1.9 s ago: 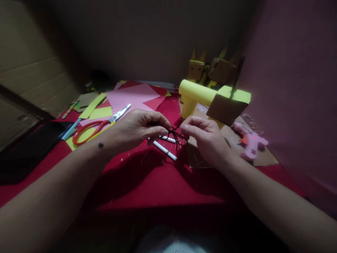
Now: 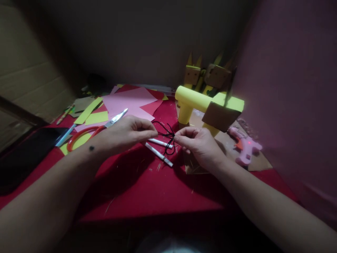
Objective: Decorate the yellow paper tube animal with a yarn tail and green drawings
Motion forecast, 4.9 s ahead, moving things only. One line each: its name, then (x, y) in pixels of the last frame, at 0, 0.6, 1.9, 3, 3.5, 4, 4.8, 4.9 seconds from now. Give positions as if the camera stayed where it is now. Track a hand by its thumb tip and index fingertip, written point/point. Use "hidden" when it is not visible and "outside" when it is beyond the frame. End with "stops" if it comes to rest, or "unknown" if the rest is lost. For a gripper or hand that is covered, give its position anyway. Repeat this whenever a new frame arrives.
black yarn bundle: (170, 136) (172, 139) (173, 135) hidden (163, 128) (162, 129) (160, 134) (159, 134)
red and yellow scissors: (99, 129) (99, 129) (99, 129) hidden (99, 181) (115, 188) (97, 191) (103, 190)
left hand: (159, 136)/(154, 142) (170, 142)/(176, 140) (163, 135)/(166, 146) unknown
right hand: (172, 137)/(176, 141) (170, 139)/(175, 143) (175, 133)/(180, 135) unknown

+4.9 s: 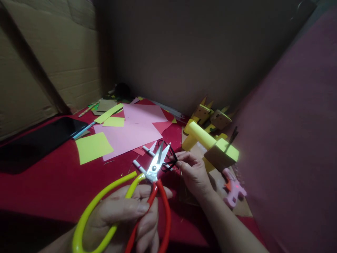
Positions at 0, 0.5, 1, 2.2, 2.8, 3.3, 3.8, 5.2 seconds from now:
black yarn bundle: (171, 157) (173, 154) (176, 150) (171, 154) (171, 153) (174, 159) (175, 158) (175, 162)
red and yellow scissors: (140, 199) (122, 185) (131, 210) hidden (106, 142) stops
left hand: (151, 204)/(168, 198) (140, 184)/(130, 211) (127, 235)/(157, 223) unknown
right hand: (175, 161)/(178, 162) (180, 157)/(185, 157) (185, 152)/(188, 151) (181, 156)/(183, 157) (177, 156)/(178, 158) (177, 159)/(179, 162) (177, 161)/(179, 161) (178, 158)/(180, 161)

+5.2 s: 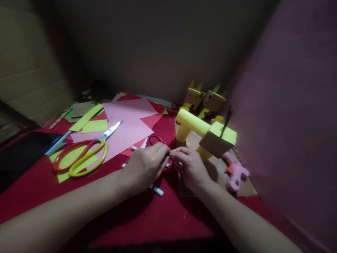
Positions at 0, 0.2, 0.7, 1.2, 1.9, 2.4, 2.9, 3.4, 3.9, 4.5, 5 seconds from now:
black yarn bundle: (168, 157) (169, 155) (167, 153) (166, 153) (165, 153) (166, 155) (166, 154) (164, 153) (166, 153) (164, 148) (164, 149)
left hand: (168, 155)/(167, 160) (168, 153)/(168, 157) (166, 153)/(167, 159) (160, 143)/(165, 141) (164, 154)/(166, 161) (163, 153)/(163, 162) (167, 154)/(170, 157) (157, 150)/(163, 157) (163, 149)/(168, 143) (169, 155)/(168, 159) (166, 145)/(163, 148)
right hand: (170, 154)/(173, 157) (170, 154)/(173, 156) (166, 154)/(171, 157) (170, 151)/(173, 153) (167, 155)/(171, 158) (167, 156)/(170, 159) (166, 155)/(170, 158) (168, 154)/(172, 157) (170, 152)/(174, 155) (167, 154)/(170, 157) (237, 154)/(235, 165)

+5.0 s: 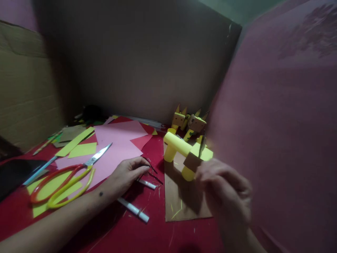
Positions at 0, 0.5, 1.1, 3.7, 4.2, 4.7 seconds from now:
black yarn bundle: (152, 171) (152, 173) (145, 164) (153, 173) stops
yellow paper tube animal: (186, 150) (186, 151) (186, 152) (181, 155) stops
pink glue gun: (215, 193) (215, 193) (215, 193) (230, 190) (222, 183) (202, 172)
left hand: (153, 167)/(150, 171) (152, 167)/(150, 167) (144, 156)/(142, 158) (155, 172)/(152, 170) (155, 174)/(152, 173) (155, 175)/(152, 176)

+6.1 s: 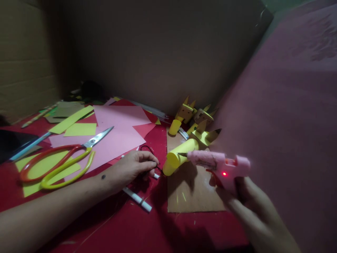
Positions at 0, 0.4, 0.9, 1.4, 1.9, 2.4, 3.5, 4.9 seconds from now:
black yarn bundle: (157, 165) (157, 164) (155, 158) (155, 156) (157, 156) (162, 152) (178, 159) (178, 163)
pink glue gun: (223, 167) (229, 170) (233, 180) (218, 185) (220, 188) stops
left hand: (161, 165)/(156, 164) (159, 164)/(156, 165) (157, 156)/(154, 153) (160, 156)/(158, 153) (161, 152)/(158, 152) (167, 148)/(164, 143) (187, 156)/(182, 154) (186, 159)/(181, 157)
right hand: (218, 190)/(212, 165) (226, 190)/(216, 173) (230, 190)/(225, 170) (225, 190)/(227, 177) (173, 182)/(164, 167) (178, 170)/(172, 171) (177, 170)/(173, 174) (174, 171)/(166, 176)

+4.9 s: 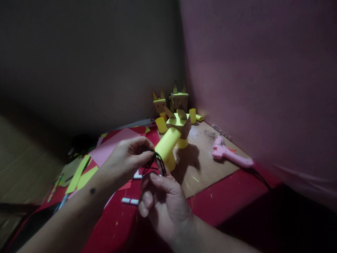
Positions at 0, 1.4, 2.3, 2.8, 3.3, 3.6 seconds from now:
black yarn bundle: (156, 162) (157, 161) (152, 157) (152, 158) (151, 154) (151, 155)
left hand: (159, 155)/(155, 156) (148, 155)/(156, 152) (135, 147)/(139, 142) (148, 152)/(151, 148) (149, 154)/(152, 152) (150, 153)/(153, 152)
right hand: (150, 173)/(147, 180) (150, 176)/(145, 188) (159, 190)/(159, 181) (153, 182)/(152, 161) (150, 186)/(140, 168) (150, 185)/(147, 163)

